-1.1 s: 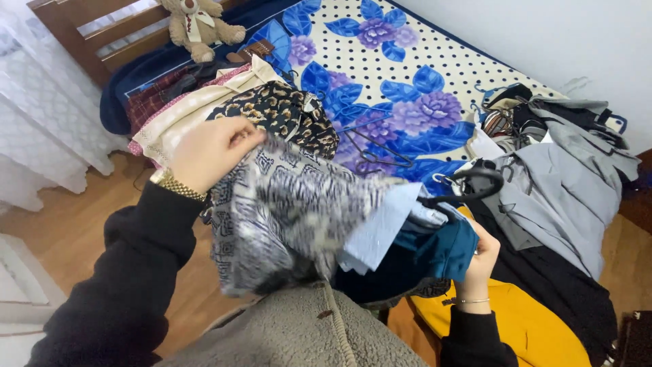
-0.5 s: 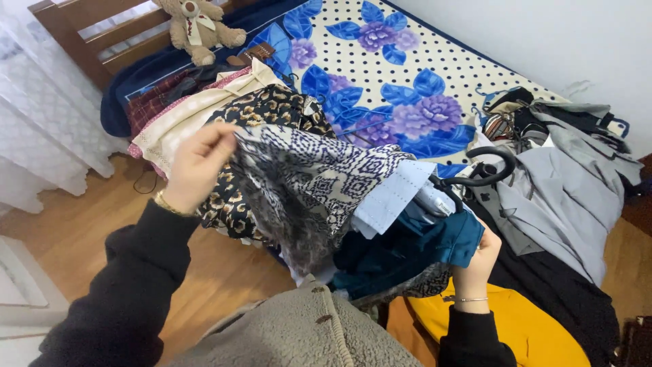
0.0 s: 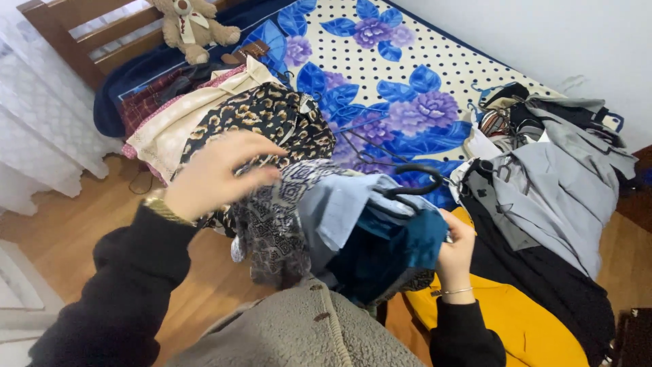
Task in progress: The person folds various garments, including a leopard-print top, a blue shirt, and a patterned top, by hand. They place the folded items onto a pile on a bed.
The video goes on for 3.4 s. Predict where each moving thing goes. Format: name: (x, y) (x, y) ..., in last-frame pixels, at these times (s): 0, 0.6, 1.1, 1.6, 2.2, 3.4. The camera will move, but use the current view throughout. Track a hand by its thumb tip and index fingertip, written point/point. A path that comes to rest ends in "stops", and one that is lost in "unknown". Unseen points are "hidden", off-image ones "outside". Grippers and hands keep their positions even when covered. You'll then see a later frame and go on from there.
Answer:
patterned top layered with light blue and teal shirts on a black hanger: (341, 230) (335, 244) (321, 242) (269, 209) (164, 223) (238, 128)
left hand: (276, 166)/(283, 152) (323, 233)/(318, 206) (284, 230)/(278, 217) (230, 192)/(225, 185) (75, 207)/(81, 193) (204, 115)/(204, 99)
right hand: (422, 219)/(420, 224) (377, 230)/(381, 221) (375, 236)/(379, 210) (345, 211)/(352, 209) (206, 230)/(226, 197) (291, 116)/(293, 117)

